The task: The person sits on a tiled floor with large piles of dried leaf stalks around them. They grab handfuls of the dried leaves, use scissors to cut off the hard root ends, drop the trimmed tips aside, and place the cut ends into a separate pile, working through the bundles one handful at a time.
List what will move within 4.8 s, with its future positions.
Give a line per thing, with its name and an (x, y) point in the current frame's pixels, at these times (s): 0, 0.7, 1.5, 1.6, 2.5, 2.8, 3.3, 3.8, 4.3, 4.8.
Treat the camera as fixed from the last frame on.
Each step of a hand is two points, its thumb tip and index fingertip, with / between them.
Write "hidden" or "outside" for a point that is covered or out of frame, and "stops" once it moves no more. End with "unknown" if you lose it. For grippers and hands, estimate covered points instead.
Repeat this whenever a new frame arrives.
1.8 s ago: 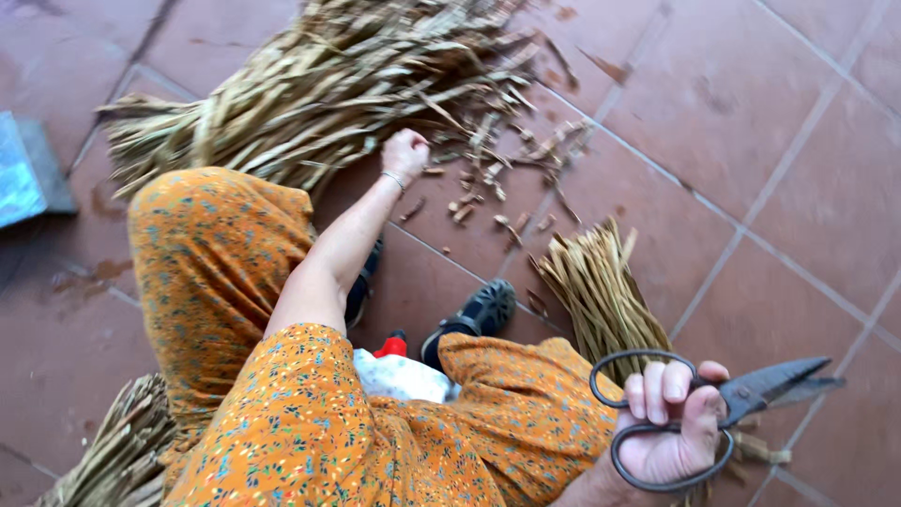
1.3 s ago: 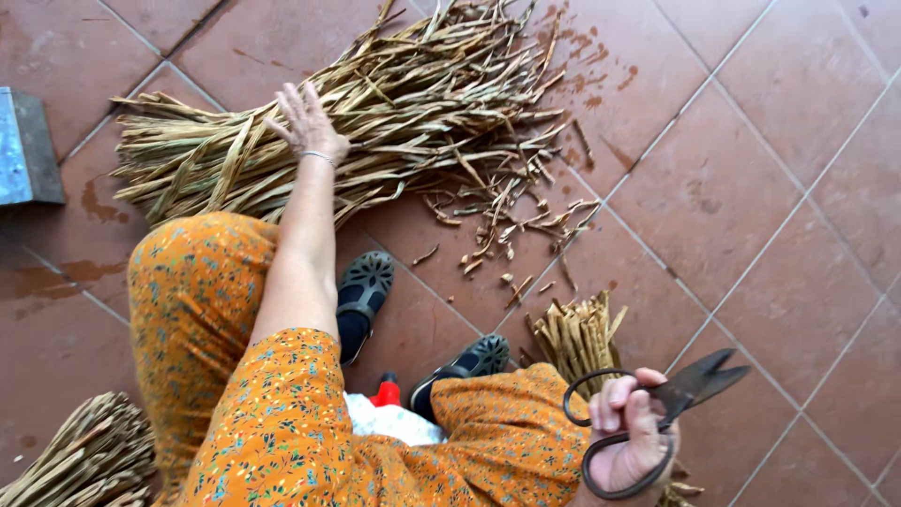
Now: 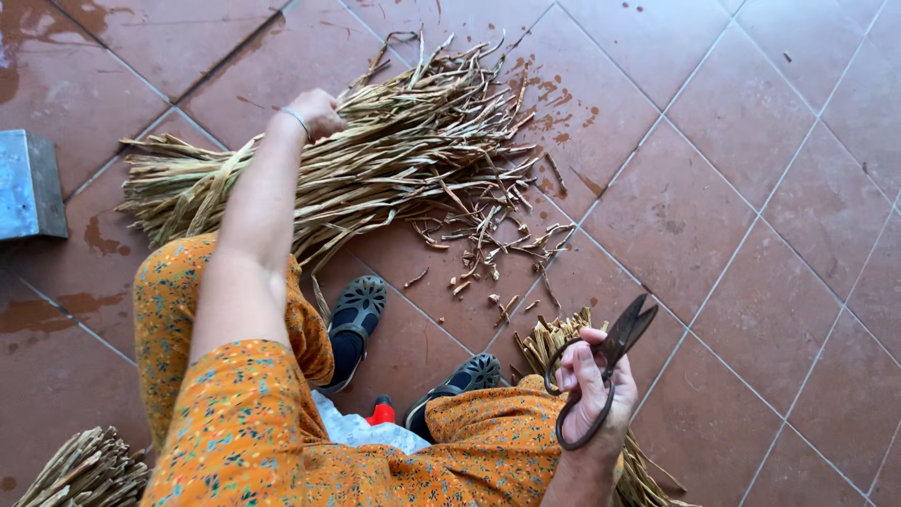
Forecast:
dark metal scissors: (604, 356) (556, 306) (537, 332) (532, 322) (554, 341) (554, 349) (539, 352) (532, 352) (537, 341) (550, 340)
handful of dried stalks: (345, 113) (491, 219) (517, 287) (515, 277) (495, 284) (489, 290) (458, 288) (453, 282) (450, 282) (421, 237)
left hand: (353, 128)/(345, 128) (477, 235)/(478, 245) (524, 260)/(537, 268) (529, 251)/(541, 253) (520, 285)/(539, 256) (506, 298)/(529, 282) (484, 287)/(507, 283) (476, 283)/(500, 282) (476, 287)/(486, 285) (463, 256)/(472, 236)
right hand: (582, 351)/(587, 335) (548, 303)/(540, 276) (512, 323)/(523, 309) (502, 317)/(514, 306) (542, 333)/(553, 306) (547, 340)/(549, 312) (537, 354)/(528, 335) (533, 354)/(522, 325) (582, 354)/(530, 338) (589, 338)/(534, 315)

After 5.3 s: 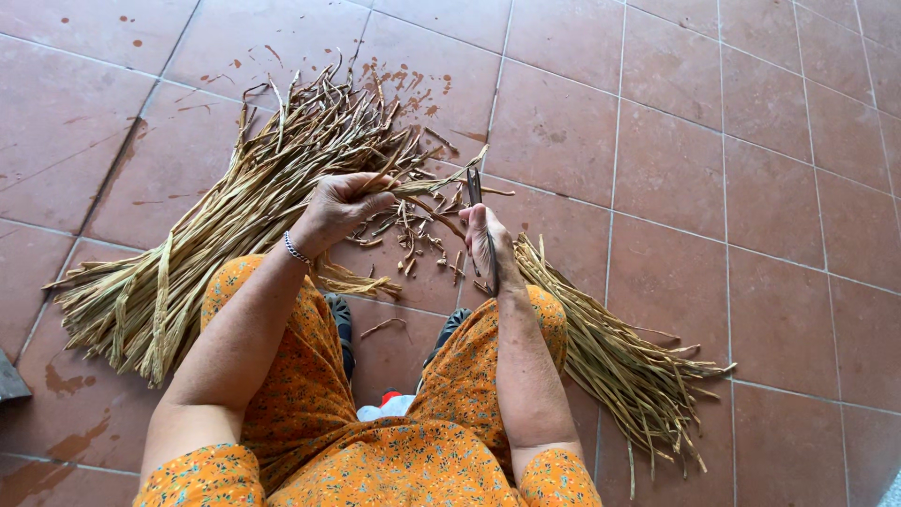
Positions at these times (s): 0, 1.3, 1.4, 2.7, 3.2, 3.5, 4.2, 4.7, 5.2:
dark metal scissors: (480, 220) (495, 227) (505, 225) (492, 231) (482, 226) (499, 225) (474, 215) (527, 212) (453, 298)
handful of dried stalks: (352, 200) (348, 194) (342, 190) (298, 173) (300, 178) (306, 177) (460, 209) (463, 213) (358, 162)
left hand: (388, 199)/(393, 183) (377, 194)/(381, 181) (372, 186)/(376, 175) (300, 140)/(307, 135) (305, 146)/(314, 141) (310, 141)/(322, 138) (445, 216)/(440, 170) (424, 202)/(449, 228) (334, 105)/(344, 113)
right hand: (480, 208)/(463, 217) (511, 213)/(478, 231) (520, 212)/(482, 229) (515, 219)/(471, 225) (490, 214)/(464, 219) (514, 212)/(478, 226) (456, 206)/(452, 203) (510, 199)/(498, 203) (431, 300)/(436, 304)

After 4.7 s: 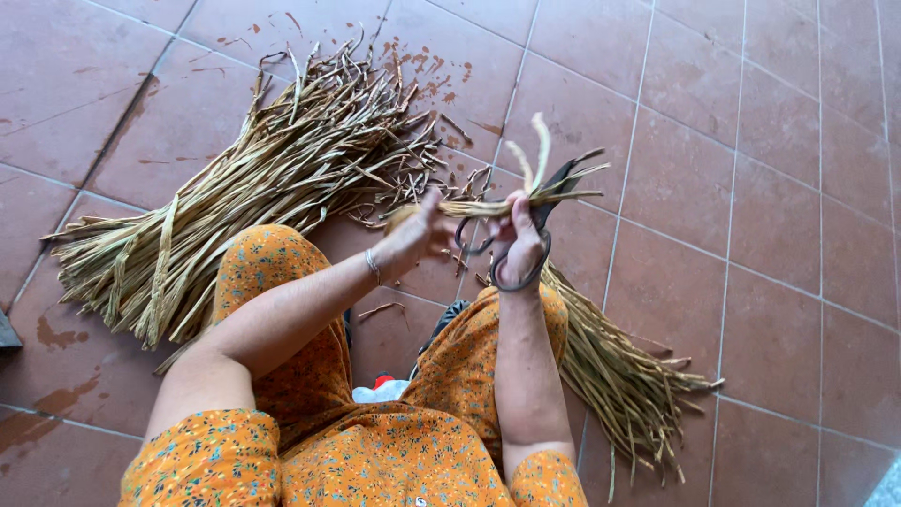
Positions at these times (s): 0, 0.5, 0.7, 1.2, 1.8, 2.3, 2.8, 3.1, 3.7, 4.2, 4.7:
dark metal scissors: (536, 214) (452, 292) (451, 305) (455, 314) (490, 226) (497, 221) (500, 219) (501, 219) (500, 218) (535, 217) (519, 217)
handful of dried stalks: (472, 208) (370, 145) (365, 152) (365, 153) (439, 211) (450, 224) (452, 225) (452, 231) (451, 241) (456, 238) (439, 240)
left hand: (434, 193)/(455, 222) (351, 84)/(361, 94) (337, 76)/(347, 86) (378, 108)/(373, 103) (453, 211)/(464, 201) (450, 236)/(460, 238) (448, 243)/(459, 241) (452, 253)/(461, 245) (449, 258)/(462, 249) (449, 254)/(459, 253) (455, 236)/(457, 238)
right hand: (521, 199)/(508, 202) (430, 292)/(434, 296) (431, 307)/(434, 308) (433, 330)/(462, 282) (469, 216)/(474, 199) (476, 209)/(479, 209) (480, 208)/(487, 200) (482, 206)/(484, 212) (485, 204)/(496, 193) (525, 198)/(521, 202) (503, 205)/(499, 200)

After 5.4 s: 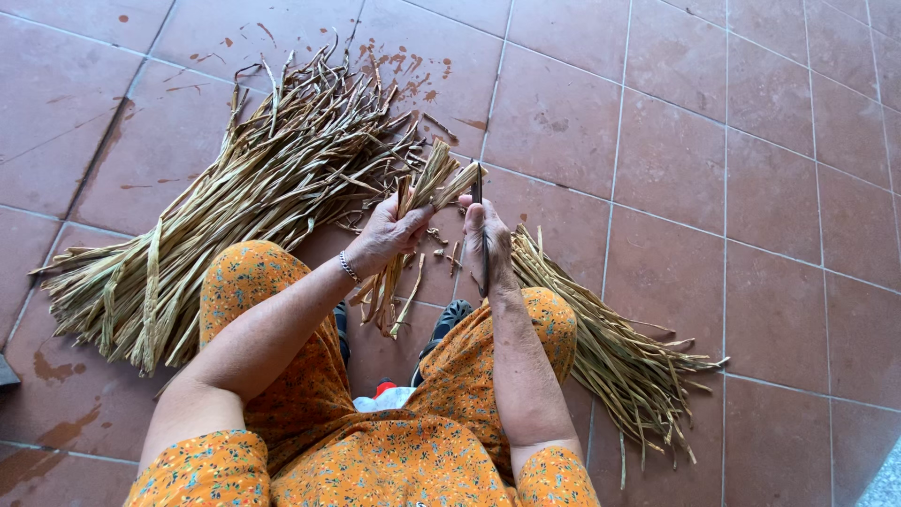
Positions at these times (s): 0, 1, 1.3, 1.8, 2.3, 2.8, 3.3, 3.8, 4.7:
dark metal scissors: (480, 223) (501, 213) (488, 216) (484, 213) (482, 217) (506, 212) (467, 219) (510, 208) (515, 241)
handful of dried stalks: (408, 225) (412, 226) (419, 234) (409, 224) (429, 242) (429, 247) (415, 254) (431, 256) (454, 258)
left hand: (428, 208)/(419, 220) (435, 223)/(430, 220) (443, 238)/(440, 236) (435, 218)/(434, 222) (451, 250)/(446, 252) (439, 225)/(458, 230) (445, 227)/(429, 175) (424, 206)/(447, 223) (458, 278)/(451, 265)
right hand: (477, 207)/(464, 201) (507, 200)/(478, 214) (468, 207)/(465, 201) (467, 206)/(462, 206) (454, 213)/(456, 215) (483, 198)/(476, 211) (444, 220)/(443, 219) (486, 203)/(476, 208) (487, 229)/(482, 231)

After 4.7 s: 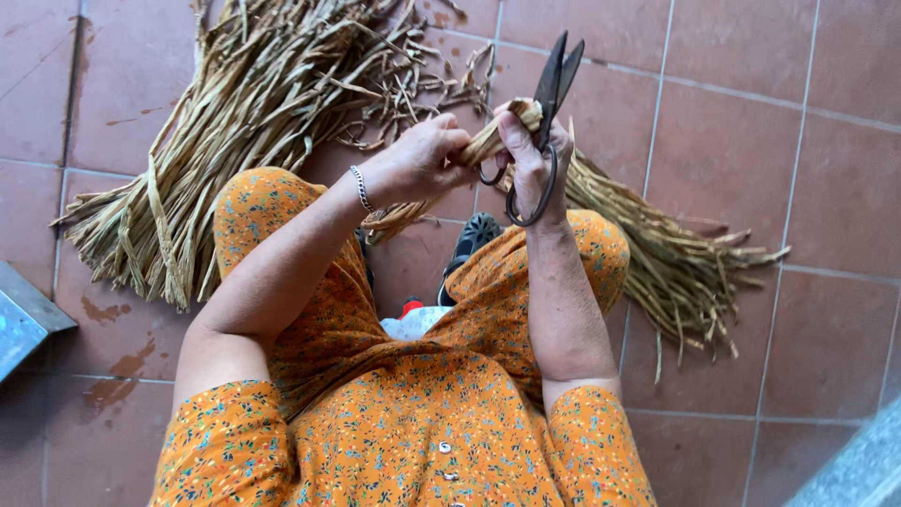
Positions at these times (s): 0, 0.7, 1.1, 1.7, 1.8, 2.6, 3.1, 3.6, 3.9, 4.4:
dark metal scissors: (541, 124) (740, 316) (753, 377) (760, 298) (758, 294) (691, 130) (664, 96) (678, 106) (651, 93) (577, 88)
handful of dried stalks: (467, 155) (632, 149) (739, 145) (608, 208) hidden hidden hidden hidden hidden hidden
handful of dried stalks: hidden hidden hidden hidden hidden hidden hidden hidden (238, 77) outside
right hand: (504, 112)/(498, 115) (761, 302)/(748, 284) (769, 362)/(762, 342) (763, 282)/(755, 272) (761, 273)/(751, 265) (668, 115)/(667, 109) (640, 86)/(644, 77) (651, 102)/(657, 93) (623, 86)/(628, 70) (548, 80)/(542, 75)

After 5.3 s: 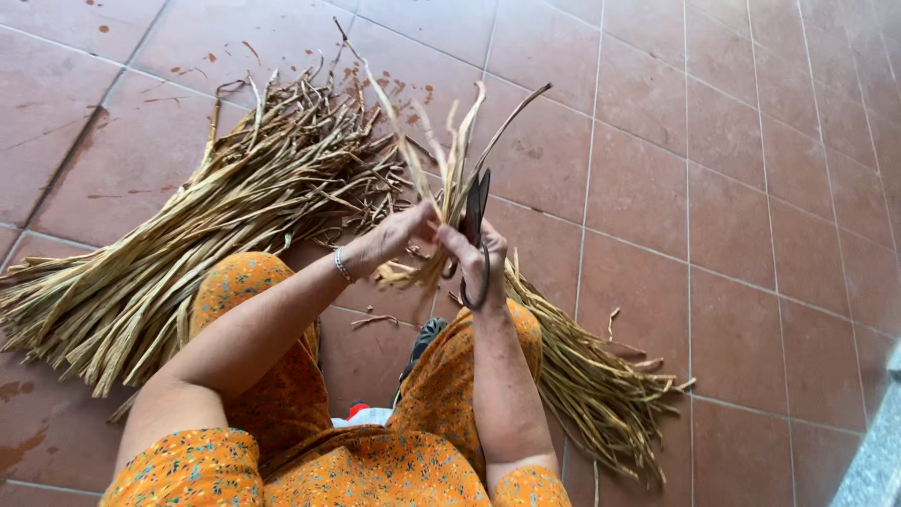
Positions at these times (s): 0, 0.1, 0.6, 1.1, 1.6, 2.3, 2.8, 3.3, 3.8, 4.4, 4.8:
dark metal scissors: (472, 230) (465, 235) (437, 241) (431, 245) (470, 236) (461, 238) (478, 240) (473, 243) (490, 240) (496, 243) (484, 240)
handful of dried stalks: (448, 211) (438, 204) (411, 185) (397, 175) (392, 199) (400, 204) (399, 209) (408, 225) (406, 222) (398, 227) (384, 201)
left hand: (426, 207)/(442, 224) (420, 191)/(439, 205) (414, 157)/(422, 147) (408, 153)/(415, 155) (419, 188)/(421, 188) (431, 201)/(432, 201) (434, 210)/(430, 215) (433, 225)/(435, 225) (433, 222)/(431, 226) (425, 223)/(424, 217) (415, 197)/(423, 202)
right hand: (447, 231)/(445, 224) (440, 237)/(438, 228) (407, 254)/(407, 236) (410, 243)/(414, 234) (453, 226)/(464, 213) (459, 232)/(446, 231) (476, 229)/(459, 234) (463, 226)/(470, 219) (485, 233)/(476, 221) (503, 232)/(481, 241) (498, 224)/(463, 234)

